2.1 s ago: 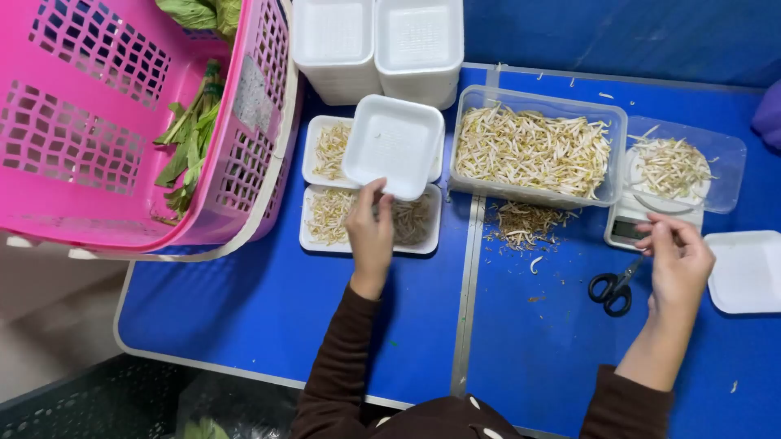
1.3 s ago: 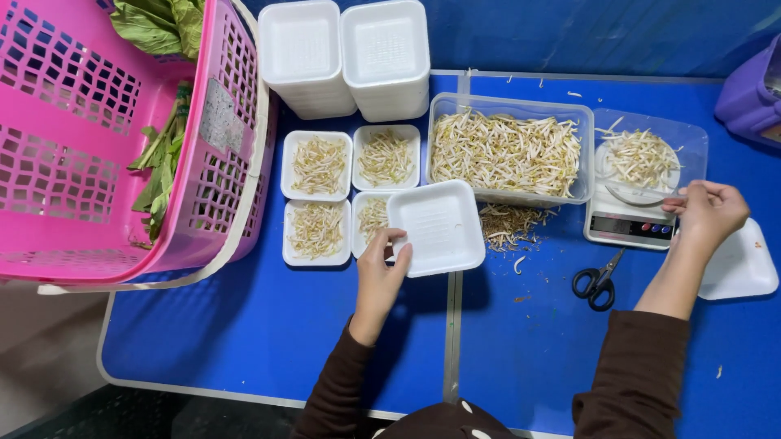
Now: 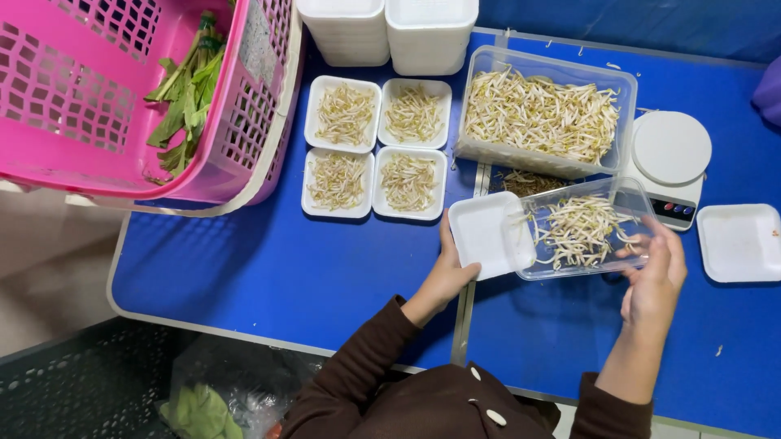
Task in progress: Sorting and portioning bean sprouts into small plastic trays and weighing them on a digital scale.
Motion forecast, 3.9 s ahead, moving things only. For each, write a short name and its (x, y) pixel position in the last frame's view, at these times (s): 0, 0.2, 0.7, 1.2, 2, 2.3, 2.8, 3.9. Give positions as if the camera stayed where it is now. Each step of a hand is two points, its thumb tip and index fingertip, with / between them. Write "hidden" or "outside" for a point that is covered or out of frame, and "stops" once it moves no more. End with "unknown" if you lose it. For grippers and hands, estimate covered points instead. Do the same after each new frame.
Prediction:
white foam tray: (492, 234) (493, 237) (502, 241) (504, 243) (498, 232) (497, 231) (506, 237) (509, 226)
shallow clear plastic container: (583, 228) (581, 224) (579, 221) (564, 221) (506, 236) (534, 230) (549, 240) (533, 278)
portion of bean sprouts: (582, 229) (580, 224) (573, 218) (528, 230) (498, 229) (505, 229) (514, 235) (515, 231)
left hand: (478, 264)/(444, 210) (482, 267)/(442, 212) (487, 271)/(451, 214) (490, 271)/(455, 214) (494, 263)/(455, 198) (490, 263)/(453, 198) (494, 266)/(457, 209) (504, 264)/(456, 199)
right hand: (659, 238)/(645, 217) (657, 231)/(650, 206) (652, 233)/(651, 204) (627, 240)/(637, 203) (489, 265)/(503, 240) (530, 261)/(550, 229) (582, 246)/(589, 233) (560, 300)/(568, 287)

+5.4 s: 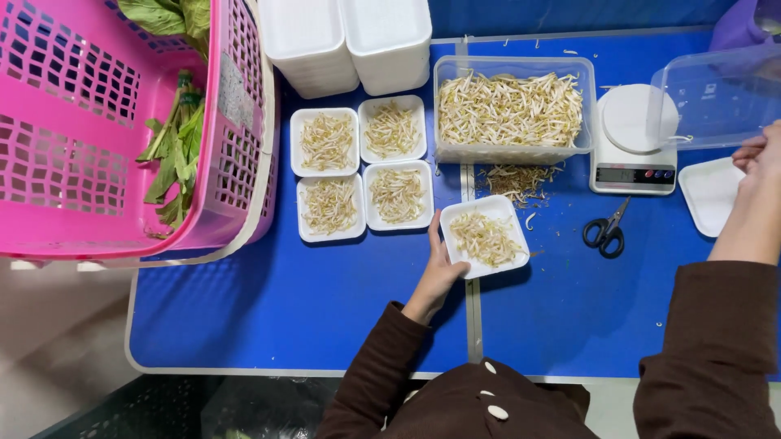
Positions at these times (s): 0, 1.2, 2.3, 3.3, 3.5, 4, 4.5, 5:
white foam tray: (484, 237) (485, 236) (472, 223) (477, 226) (475, 225) (475, 224) (479, 226) (481, 227)
shallow clear plastic container: (720, 98) (649, 100) (644, 106) stops
portion of bean sprouts: (484, 239) (486, 238) (471, 224) (475, 227) stops
left hand: (469, 265)/(438, 211) (468, 264)/(442, 208) (463, 258)/(423, 204) (465, 262)/(426, 205) (464, 261)/(424, 204) (463, 260)/(423, 203) (466, 261)/(429, 205) (468, 263)/(431, 205)
right hand: (769, 129)/(758, 127) (717, 128)/(716, 120) (492, 244)/(493, 230) (473, 253)/(472, 248) (491, 240)/(491, 238) (490, 244)/(496, 246) (481, 251)/(479, 246) (477, 250)/(472, 247)

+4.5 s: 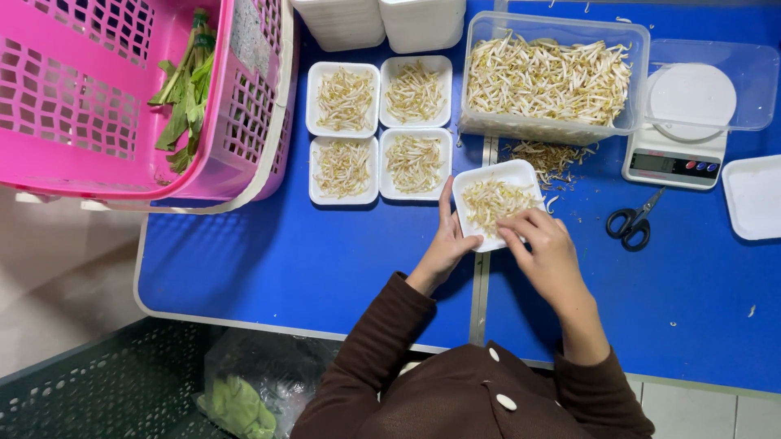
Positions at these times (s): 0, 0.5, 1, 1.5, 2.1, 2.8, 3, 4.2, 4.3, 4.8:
right hand: (500, 232)/(497, 226) (495, 230)/(491, 226) (496, 234)/(493, 230) (489, 231)/(487, 225) (501, 223)/(497, 211) (520, 217)/(515, 205) (521, 218)/(512, 206) (519, 217)/(517, 204) (515, 221)/(513, 207) (511, 223)/(506, 212)

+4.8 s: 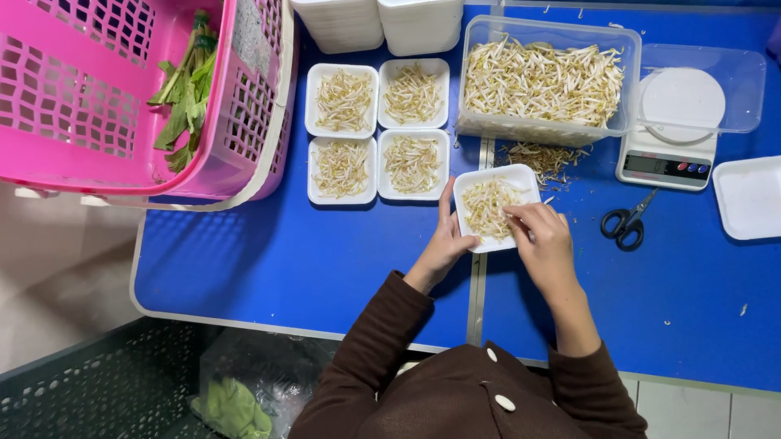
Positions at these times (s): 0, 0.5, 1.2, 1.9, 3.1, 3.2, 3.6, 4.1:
right hand: (508, 221)/(503, 210) (506, 217)/(505, 214) (501, 223)/(501, 218) (492, 228)/(493, 224) (504, 216)/(505, 211) (510, 213)/(508, 207) (509, 213)/(508, 211) (515, 205)/(514, 197)

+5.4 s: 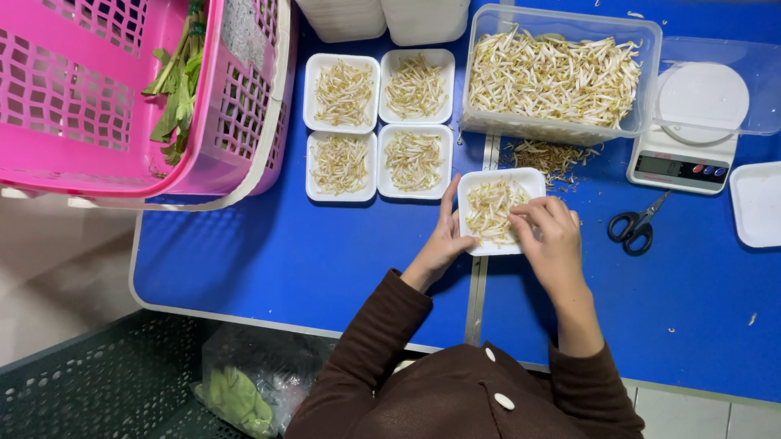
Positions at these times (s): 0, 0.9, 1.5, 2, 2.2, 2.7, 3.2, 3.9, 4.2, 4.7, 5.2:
white foam tray: (503, 211) (426, 152) (414, 98) (413, 88) stops
portion of bean sprouts: (495, 211) (423, 154) (412, 99) (410, 89) stops
left hand: (479, 244)/(456, 176) (363, 201)/(347, 181) (394, 206)/(383, 180) (405, 204)/(398, 180) (406, 202)/(399, 179) (405, 200)/(402, 179) (414, 202)/(418, 186) (422, 207)/(430, 193) (423, 207)/(430, 195) (423, 207)/(432, 197) (427, 210)/(436, 200)
right hand: (509, 217)/(514, 214) (468, 176)/(469, 161) (443, 129)/(449, 122) (441, 125)/(448, 109) (439, 123)/(452, 111) (448, 143)/(446, 123) (520, 98)/(531, 68) (545, 61)/(539, 68) (552, 64)/(544, 71) (543, 67)/(538, 73) (519, 115)/(521, 86)

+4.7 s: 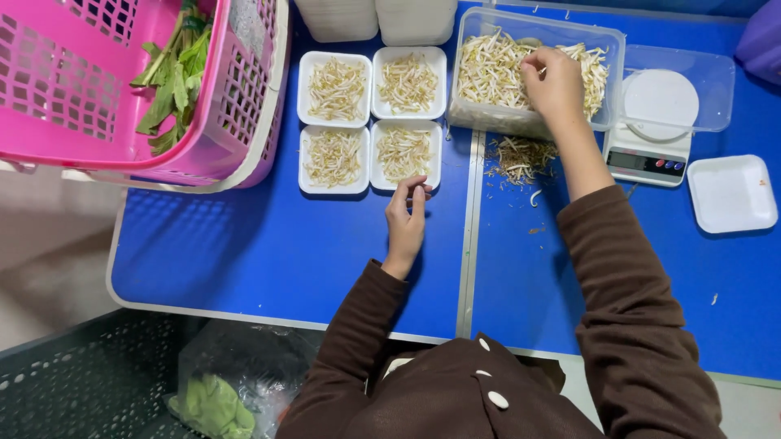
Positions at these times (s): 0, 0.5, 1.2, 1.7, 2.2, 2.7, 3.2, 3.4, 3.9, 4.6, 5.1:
left hand: (419, 188)/(427, 180) (423, 192)/(431, 183) (435, 179)/(445, 172) (591, 325)/(586, 310) (585, 319)/(581, 300) (579, 306)/(573, 298) (596, 349)/(593, 347) (598, 346)/(596, 345) (599, 391)/(597, 388) (596, 429)/(612, 436) (597, 231)/(597, 240)
right hand: (526, 64)/(520, 70) (505, 106)/(506, 81) (513, 108)/(508, 92) (510, 109)/(512, 97) (515, 109)/(514, 97) (517, 111)/(519, 98) (519, 108)/(519, 96) (519, 108)/(519, 96) (518, 110)/(519, 97) (517, 113)/(522, 100) (538, 93)/(543, 81)

